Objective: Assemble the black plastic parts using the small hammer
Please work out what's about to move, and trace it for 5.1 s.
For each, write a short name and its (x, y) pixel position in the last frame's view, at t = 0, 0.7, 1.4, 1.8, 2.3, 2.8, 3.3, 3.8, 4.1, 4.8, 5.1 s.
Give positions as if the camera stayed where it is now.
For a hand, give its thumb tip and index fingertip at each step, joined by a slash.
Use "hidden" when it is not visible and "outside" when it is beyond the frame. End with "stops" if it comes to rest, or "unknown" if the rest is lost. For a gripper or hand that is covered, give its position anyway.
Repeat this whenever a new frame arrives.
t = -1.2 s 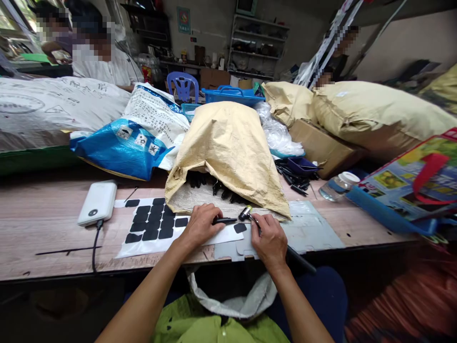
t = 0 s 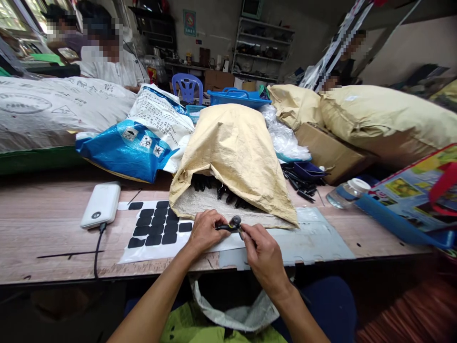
small hammer: (238, 226) (253, 218) (252, 219) (253, 219) (253, 219) (253, 219) (253, 219) (237, 221) (236, 223) (250, 219) (250, 219)
black pen-shaped plastic part: (226, 227) (229, 232) (238, 292) hidden hidden hidden hidden hidden hidden hidden hidden
black pen-shaped plastic part: hidden hidden hidden hidden hidden (226, 220) (225, 226) (226, 225) (225, 225) (226, 229) (226, 232)
left hand: (228, 231)/(227, 226) (227, 236)/(225, 228) (236, 301)/(236, 299) (230, 297)/(233, 286) (220, 188)/(217, 189) (226, 222)/(224, 219) (229, 231)/(228, 225) (229, 230)/(228, 225) (229, 230)/(229, 226) (221, 234)/(226, 226) (221, 238)/(226, 228)
right hand: (248, 231)/(241, 224) (262, 225)/(258, 218) (262, 225)/(258, 218) (262, 225)/(259, 218) (262, 225)/(259, 218) (262, 226)/(258, 218) (263, 225)/(258, 218) (244, 230)/(237, 221) (244, 230)/(237, 222) (260, 225)/(255, 219) (259, 227)/(255, 220)

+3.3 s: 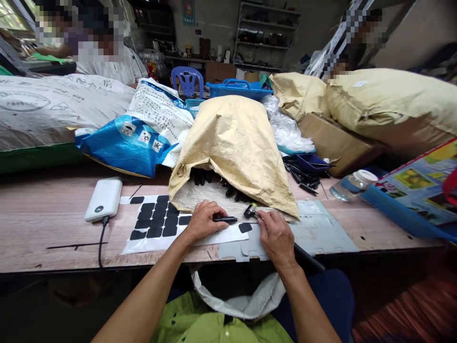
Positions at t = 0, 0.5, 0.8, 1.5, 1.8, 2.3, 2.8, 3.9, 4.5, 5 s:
small hammer: (252, 212) (235, 213) (235, 215) (249, 212) stops
black pen-shaped plastic part: hidden hidden hidden hidden hidden hidden hidden (228, 193) (227, 212) (227, 214)
left hand: (228, 224)/(227, 218) (228, 223)/(228, 219) (228, 223)/(228, 219) (221, 227)/(226, 219) (220, 230)/(226, 221) (228, 229)/(226, 223) (235, 296)/(237, 288) (228, 197)/(225, 199) (226, 218)/(226, 210) (227, 219)/(228, 213)
right hand: (262, 218)/(257, 211) (242, 223)/(235, 214) (242, 223)/(236, 215) (259, 218)/(255, 212) stops

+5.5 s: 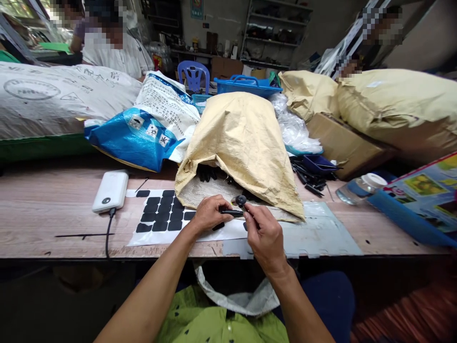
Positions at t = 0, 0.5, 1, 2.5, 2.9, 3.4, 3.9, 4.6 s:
small hammer: (243, 204) (239, 212) (255, 212) stops
black pen-shaped plastic part: hidden hidden hidden hidden hidden (240, 194) (232, 201) (230, 211)
left hand: (231, 217)/(232, 211) (230, 216)/(232, 211) (229, 216)/(229, 213) (229, 278)/(234, 270) (230, 283)/(231, 277) (244, 198)/(240, 199) (232, 205)/(229, 204) (231, 215)/(233, 209)
right hand: (246, 214)/(240, 206) (249, 218)/(244, 210) (265, 218)/(261, 212) stops

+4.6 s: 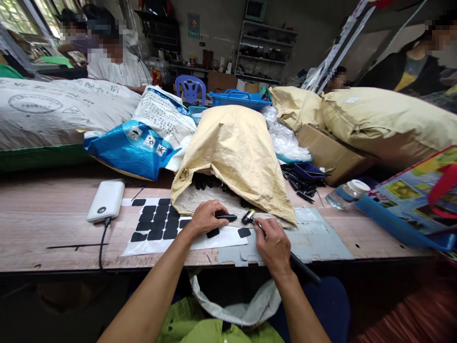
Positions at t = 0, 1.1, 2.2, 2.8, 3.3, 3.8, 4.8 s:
small hammer: (250, 218) (239, 214) (249, 220) stops
black pen-shaped plastic part: (226, 217) (225, 218) (226, 219) (247, 298) hidden hidden hidden
left hand: (227, 221)/(228, 216) (227, 221)/(229, 216) (228, 224)/(229, 220) (246, 300)/(241, 299) unknown
right hand: (260, 225)/(256, 219) (247, 220)/(241, 214) (259, 226)/(255, 220) stops

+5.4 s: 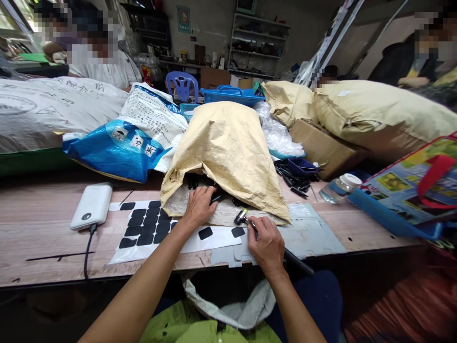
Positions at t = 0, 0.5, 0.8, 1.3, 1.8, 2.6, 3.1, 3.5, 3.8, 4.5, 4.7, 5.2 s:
small hammer: (243, 218) (242, 218) (243, 218) (243, 218) (242, 218) (243, 218) (243, 218) (244, 218) (243, 217) (243, 231) (234, 237) (232, 232)
black pen-shaped plastic part: hidden hidden hidden hidden hidden hidden hidden (212, 210) (215, 223) (218, 237) stops
handful of black plastic parts: (214, 195) (211, 199) (212, 199) (217, 203) (220, 205) (219, 205) (217, 203) (209, 191) stops
left hand: (216, 202)/(216, 194) (208, 175)/(196, 166) (211, 176)/(206, 169) (215, 189)/(212, 180) (215, 187)/(212, 180) (216, 186)/(212, 181) (211, 186)/(209, 176) (212, 211)/(209, 211) (214, 225)/(214, 223) (223, 241)/(223, 235) stops
right hand: (252, 225)/(249, 219) (253, 225)/(249, 219) (252, 225)/(249, 219) (251, 224)/(248, 219) (251, 224)/(248, 219) (252, 225)/(249, 219) (253, 225)/(250, 219) (253, 225)/(250, 219) (253, 225)/(253, 221) (259, 257)/(253, 247) (249, 264)/(243, 243) (250, 260)/(240, 238)

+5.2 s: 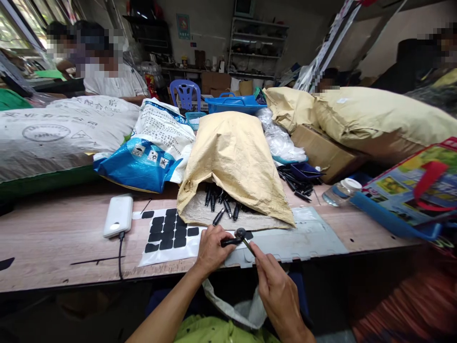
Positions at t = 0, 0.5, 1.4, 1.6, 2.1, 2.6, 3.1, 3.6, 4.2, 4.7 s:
small hammer: (243, 237) (256, 231) (256, 234) (255, 233) (255, 233) (255, 234) (249, 237) (232, 239) (252, 228) (261, 227)
black pen-shaped plastic part: (230, 242) (230, 242) (254, 293) hidden hidden hidden hidden hidden hidden hidden
black pen-shaped plastic part: (218, 217) (218, 217) (218, 217) (218, 217) (218, 217) (227, 235) (230, 239) (224, 237) (230, 237) (230, 237)
left hand: (234, 245)/(234, 240) (233, 245)/(234, 240) (249, 295)/(251, 291) (229, 293)/(229, 292) (228, 243)/(231, 240) (225, 239)/(225, 234) (229, 243)/(229, 237) stops
right hand: (260, 263)/(250, 242) (272, 251)/(268, 237) (274, 251)/(268, 237) (274, 251)/(267, 237) (274, 250)/(268, 238) (283, 264)/(282, 249) (271, 280)/(266, 261) (258, 280)/(250, 257) (274, 268)/(269, 248) (281, 271)/(276, 246)

